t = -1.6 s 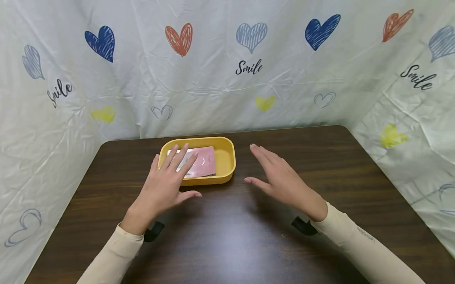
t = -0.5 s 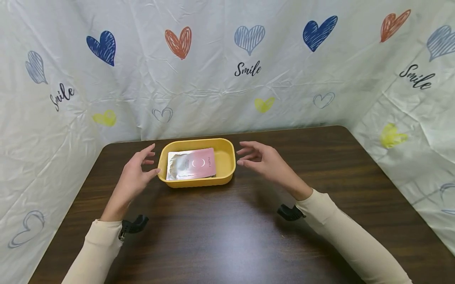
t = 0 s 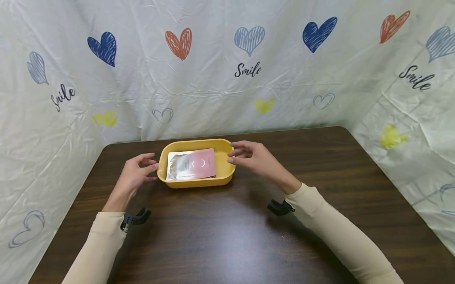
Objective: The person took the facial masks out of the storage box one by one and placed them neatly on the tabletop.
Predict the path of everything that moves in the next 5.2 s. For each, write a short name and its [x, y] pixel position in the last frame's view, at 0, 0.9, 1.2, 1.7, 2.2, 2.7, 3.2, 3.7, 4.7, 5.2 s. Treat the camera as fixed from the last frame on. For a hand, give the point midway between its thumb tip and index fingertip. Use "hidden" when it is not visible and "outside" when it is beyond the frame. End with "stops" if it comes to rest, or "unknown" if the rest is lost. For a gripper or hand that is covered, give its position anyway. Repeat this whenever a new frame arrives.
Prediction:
pink and silver facial mask packet: [191, 164] [191, 164] [191, 164] [191, 165] [189, 164] [189, 162] [189, 162] [194, 158] [225, 151] [238, 151]
right hand: [235, 153] [216, 148] [209, 145] [205, 147] [210, 143] [205, 151] [205, 156] [212, 151] [245, 142] [260, 143]

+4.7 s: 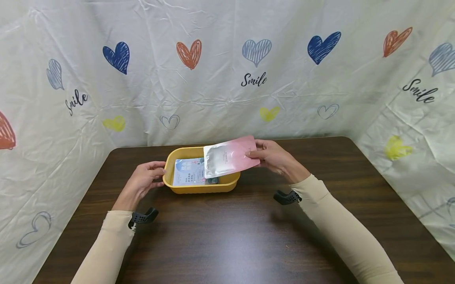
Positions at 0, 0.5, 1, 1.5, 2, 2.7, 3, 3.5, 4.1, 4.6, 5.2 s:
pink and silver facial mask packet: [230, 157] [243, 158] [257, 157] [268, 159] [272, 164] [267, 171] [265, 170] [264, 171] [264, 177] stops
right hand: [251, 149] [265, 150] [278, 152] [291, 155] [295, 159] [288, 164] [290, 161] [292, 162] [299, 160] [295, 156] [285, 151]

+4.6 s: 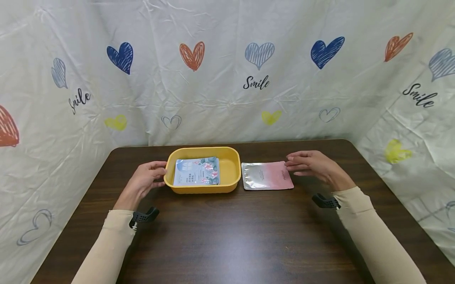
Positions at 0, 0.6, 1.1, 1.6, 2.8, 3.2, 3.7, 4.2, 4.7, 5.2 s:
right hand: [296, 158] [286, 153] [274, 151] [262, 149] [234, 147] [226, 149] [217, 153] [212, 158] stops

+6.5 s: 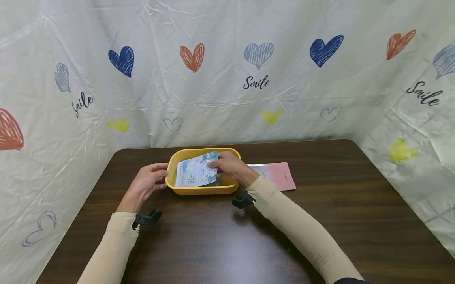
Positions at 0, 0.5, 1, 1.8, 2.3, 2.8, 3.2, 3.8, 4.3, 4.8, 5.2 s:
blue floral facial mask packet: [199, 170] [207, 167] [211, 165] [234, 163] [252, 162] [264, 164] [274, 165] [286, 164] [299, 164] [311, 164] [318, 169]
right hand: [213, 164] [219, 159] [225, 156] [248, 154] [266, 153] [279, 154] [290, 155] [303, 154] [317, 153] [331, 154] [336, 159]

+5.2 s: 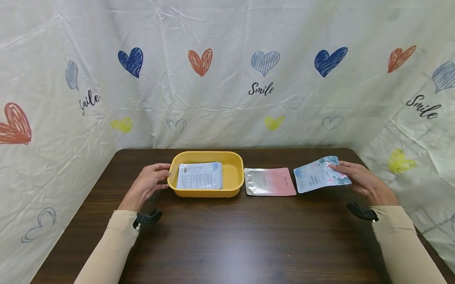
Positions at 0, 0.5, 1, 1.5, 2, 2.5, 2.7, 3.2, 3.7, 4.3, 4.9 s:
right hand: [337, 166] [336, 174] [338, 172] [336, 169] [321, 163] [307, 160] [300, 159] [288, 155] [276, 154] [257, 156] [238, 157]

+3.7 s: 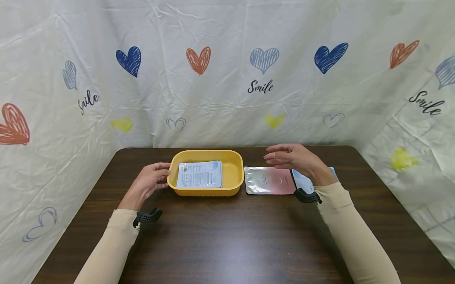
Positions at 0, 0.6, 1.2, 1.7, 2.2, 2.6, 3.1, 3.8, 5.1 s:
right hand: [275, 153] [257, 154] [237, 156] [226, 156] [218, 160] [215, 166] [216, 165] [217, 158] [213, 169]

